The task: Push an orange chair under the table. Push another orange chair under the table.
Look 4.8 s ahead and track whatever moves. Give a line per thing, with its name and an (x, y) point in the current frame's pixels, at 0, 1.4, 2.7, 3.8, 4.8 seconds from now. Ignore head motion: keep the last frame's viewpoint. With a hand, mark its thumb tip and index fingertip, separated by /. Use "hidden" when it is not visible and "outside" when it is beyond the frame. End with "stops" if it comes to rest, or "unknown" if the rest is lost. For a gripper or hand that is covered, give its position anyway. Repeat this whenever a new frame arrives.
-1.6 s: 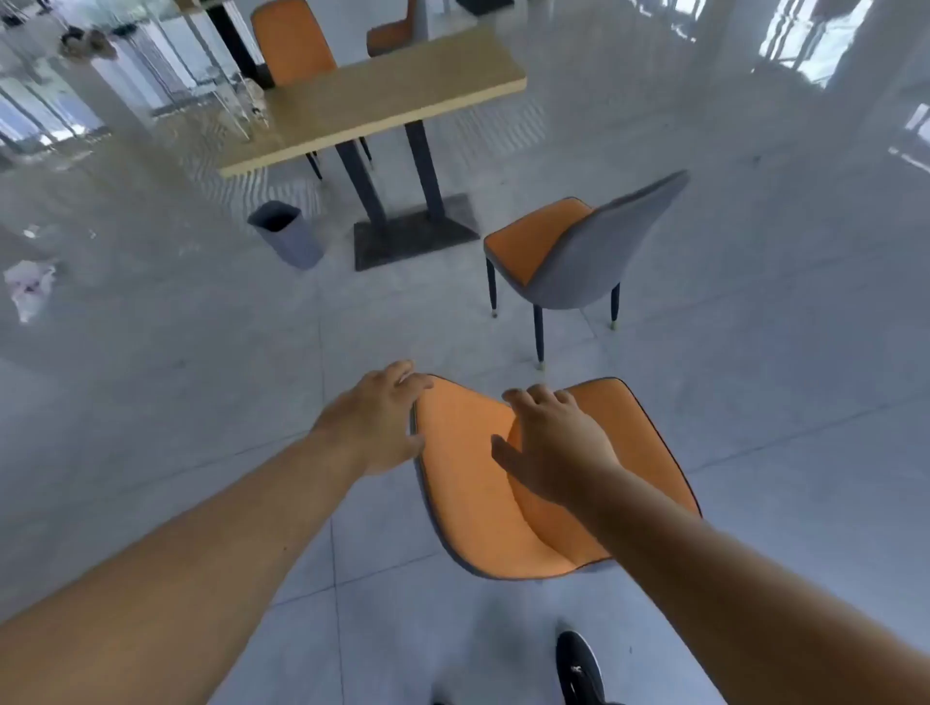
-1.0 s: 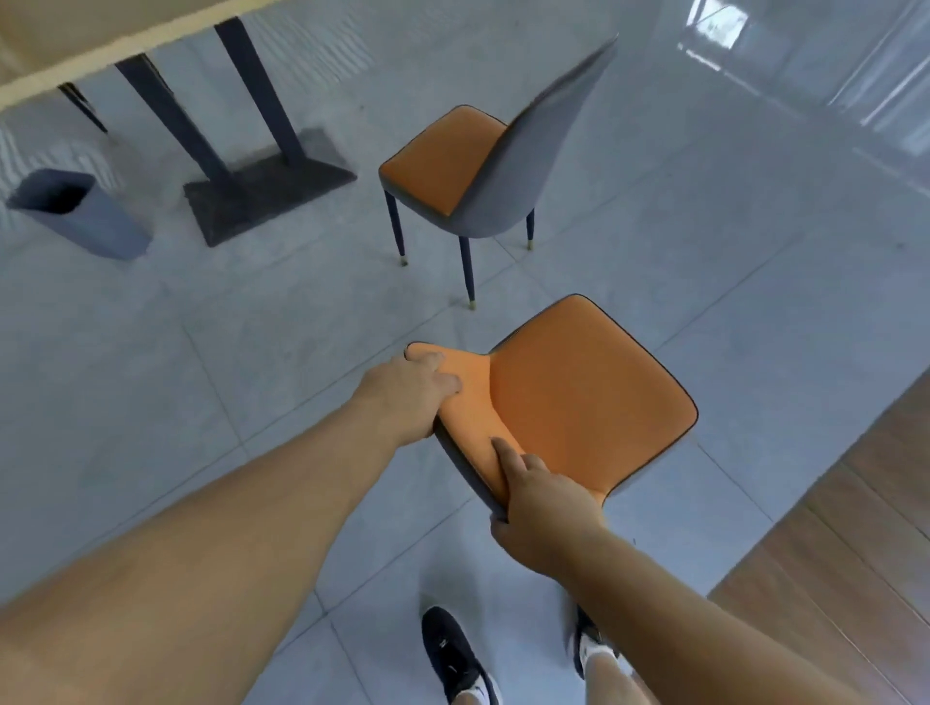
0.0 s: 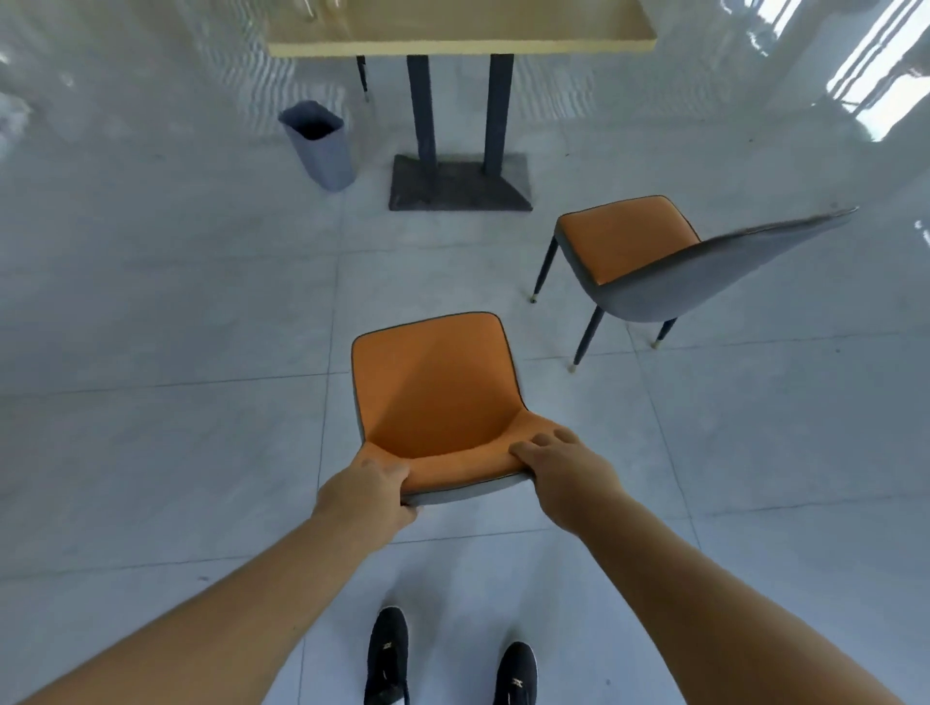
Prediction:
orange chair with grey back: (443, 407) (400, 200) (392, 104) (434, 138) (434, 138)
orange chair with grey back: (647, 265) (647, 265) (647, 265) (763, 130) (795, 167)
left hand: (425, 497)/(407, 476) (365, 206)/(358, 197) (356, 84)/(346, 76) (846, 132)/(828, 113) (872, 144)/(821, 134)
right hand: (541, 468)/(513, 446) (431, 209)/(423, 198) (407, 82)/(404, 77) (892, 153)/(916, 135) (916, 129)/(891, 107)

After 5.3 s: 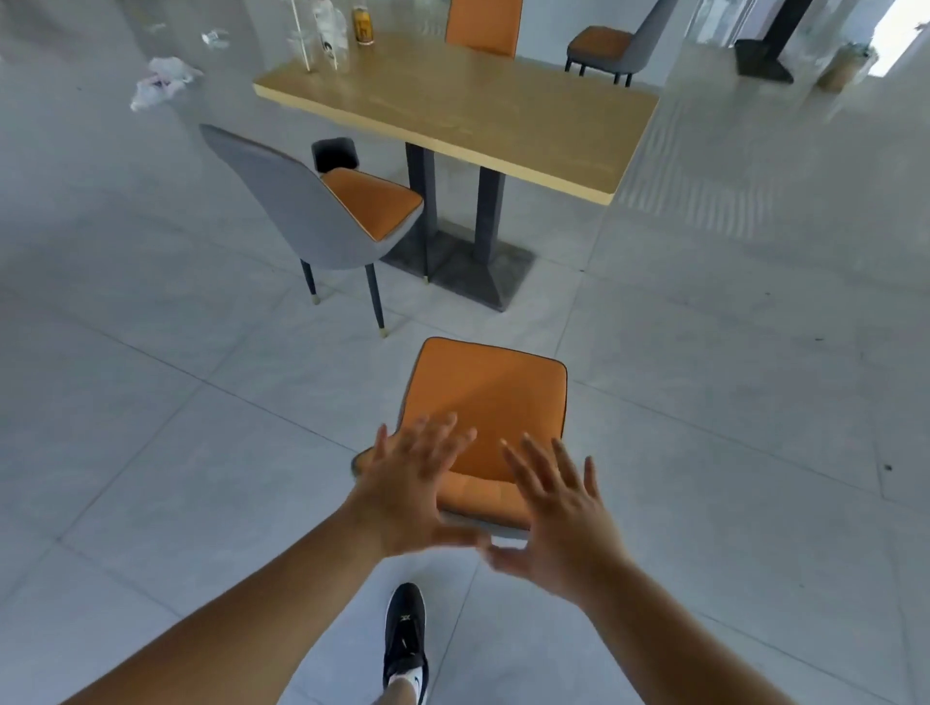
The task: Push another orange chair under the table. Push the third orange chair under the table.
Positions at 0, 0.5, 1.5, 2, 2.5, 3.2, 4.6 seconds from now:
orange chair with grey back: (331, 212) (331, 212) (331, 212) (322, 190) (325, 215) (359, 192) (359, 192)
orange chair with grey back: (480, 429) (472, 417) (462, 265) (458, 257) (458, 273) (478, 253) (478, 253)
left hand: (488, 531)/(478, 447) (448, 499)/(439, 483) (425, 248)/(433, 234) (311, 184)/(320, 168) (278, 175)/(285, 164) outside outside
right hand: (476, 538)/(498, 453) (512, 529)/(507, 494) (465, 260)/(465, 249) (386, 205)/(392, 199) (365, 199)/(366, 203) outside outside

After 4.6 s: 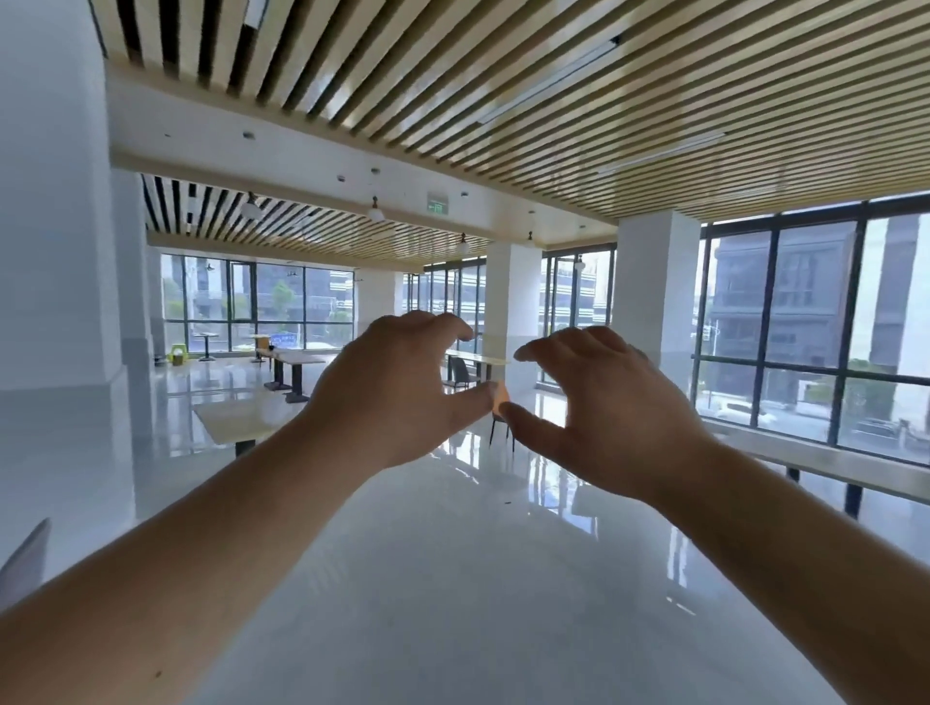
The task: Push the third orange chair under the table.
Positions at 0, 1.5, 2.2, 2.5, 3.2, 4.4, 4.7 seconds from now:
orange chair with grey back: (22, 567) (22, 567) outside outside outside outside outside
left hand: (498, 390)/(470, 337) (138, 416)/(116, 416) (39, 524)/(5, 536) (31, 549)/(22, 558) (19, 563)/(15, 569) outside outside
right hand: (506, 406)/(523, 361) (150, 410)/(142, 405) (48, 501)/(28, 503) (46, 532)/(27, 539) (15, 550)/(3, 554) outside outside

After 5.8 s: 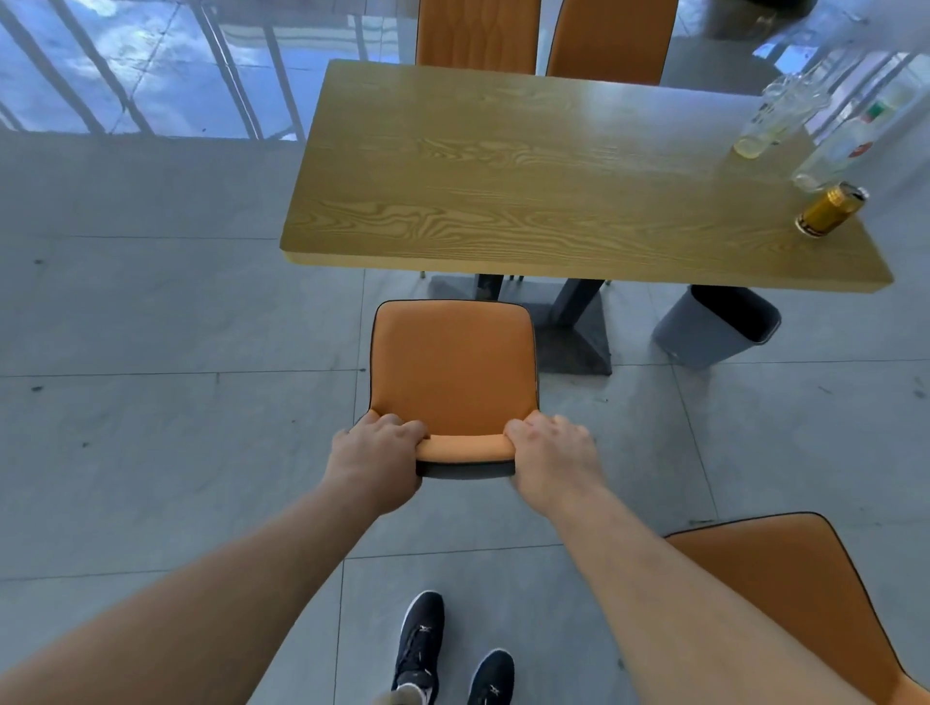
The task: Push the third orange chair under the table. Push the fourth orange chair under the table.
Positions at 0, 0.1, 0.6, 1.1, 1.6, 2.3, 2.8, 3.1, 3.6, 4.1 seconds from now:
orange chair with grey back: (792, 603) (792, 603) (792, 603) (792, 603) (763, 633) (758, 638) (737, 597) (704, 522) (663, 409) (658, 391)
left hand: (418, 464)/(421, 441) (433, 482)/(425, 445) outside/(875, 667) outside outside outside outside outside (853, 509)/(838, 476) (819, 475)/(792, 430)
right hand: (522, 462)/(516, 452) (509, 481)/(519, 448) outside unknown

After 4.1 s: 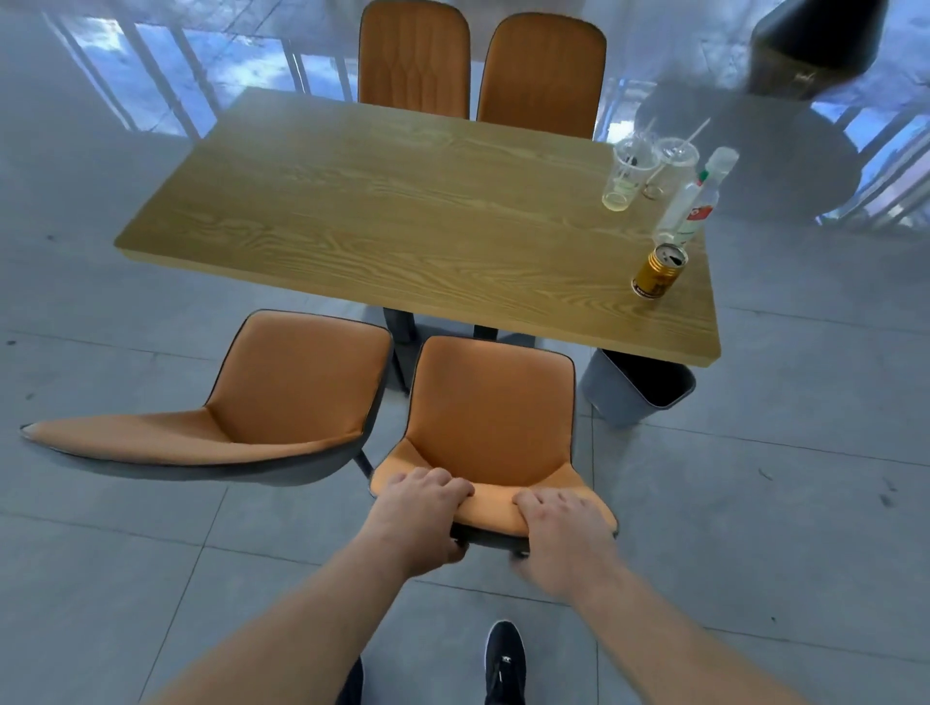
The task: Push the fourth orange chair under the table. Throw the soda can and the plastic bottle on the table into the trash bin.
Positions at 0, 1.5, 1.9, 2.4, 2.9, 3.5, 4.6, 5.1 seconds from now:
orange chair with grey back: (491, 436) (472, 453) stops
gold soda can: (658, 270) (658, 270) (658, 270) (658, 270) hidden hidden (656, 268) (912, 78)
clear plastic bottle with white cap: (693, 201) (693, 201) (693, 201) (693, 201) (693, 201) (693, 201) (684, 207) outside
left hand: (469, 540)/(473, 489) (303, 440)/(299, 398) (822, 184)/(757, 48) unknown
right hand: (508, 548)/(516, 508) (345, 478)/(389, 440) (801, 242)/(898, 154) unknown

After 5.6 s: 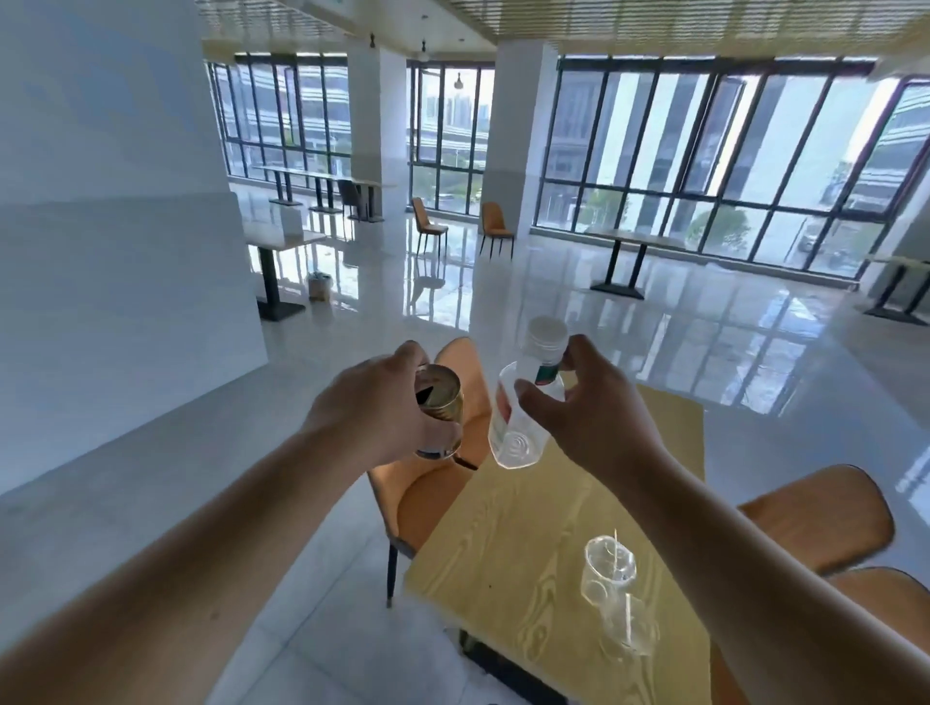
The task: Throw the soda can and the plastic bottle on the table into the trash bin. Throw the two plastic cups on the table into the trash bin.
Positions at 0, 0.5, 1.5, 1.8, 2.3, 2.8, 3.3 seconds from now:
gold soda can: (436, 407) (422, 659) hidden hidden hidden hidden hidden
clear plastic bottle with white cap: (525, 397) (487, 674) hidden hidden hidden hidden hidden
clear printed plastic cup with straw: (607, 568) (607, 568) (607, 568) (607, 568) (588, 553) (483, 554) (449, 677)
clear plastic cup with straw: (628, 625) (628, 625) (628, 625) (628, 625) (620, 615) (569, 560) (523, 694)
left hand: (466, 437)/(425, 366) (441, 684)/(414, 637) (570, 627)/(543, 582) (614, 581)/(586, 522) (612, 570)/(578, 528) (513, 582)/(470, 523) (471, 702)/(436, 643)
right hand: (520, 384)/(544, 360) (478, 674)/(492, 650) (594, 647)/(601, 626) (642, 631)/(670, 592) (607, 634)/(633, 583) (550, 589)/(585, 529) outside/(535, 657)

